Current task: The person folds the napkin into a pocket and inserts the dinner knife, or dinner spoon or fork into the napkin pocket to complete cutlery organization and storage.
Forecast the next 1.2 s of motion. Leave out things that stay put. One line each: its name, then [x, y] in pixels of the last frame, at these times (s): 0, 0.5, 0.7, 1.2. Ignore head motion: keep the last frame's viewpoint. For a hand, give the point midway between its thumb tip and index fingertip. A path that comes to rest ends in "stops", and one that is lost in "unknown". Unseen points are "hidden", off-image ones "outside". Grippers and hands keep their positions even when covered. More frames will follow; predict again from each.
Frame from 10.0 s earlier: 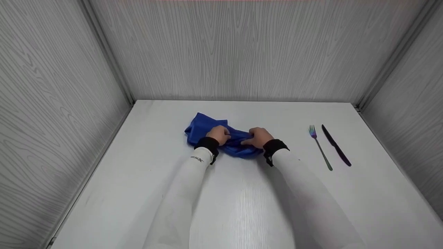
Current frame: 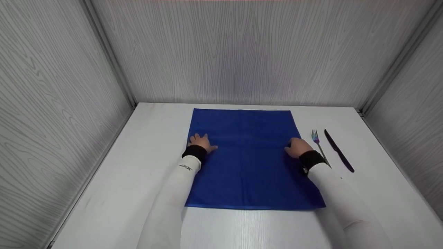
left hand: [208, 137] [194, 130] [184, 132] [185, 133]
right hand: [284, 143] [294, 131] [299, 136] [302, 140]

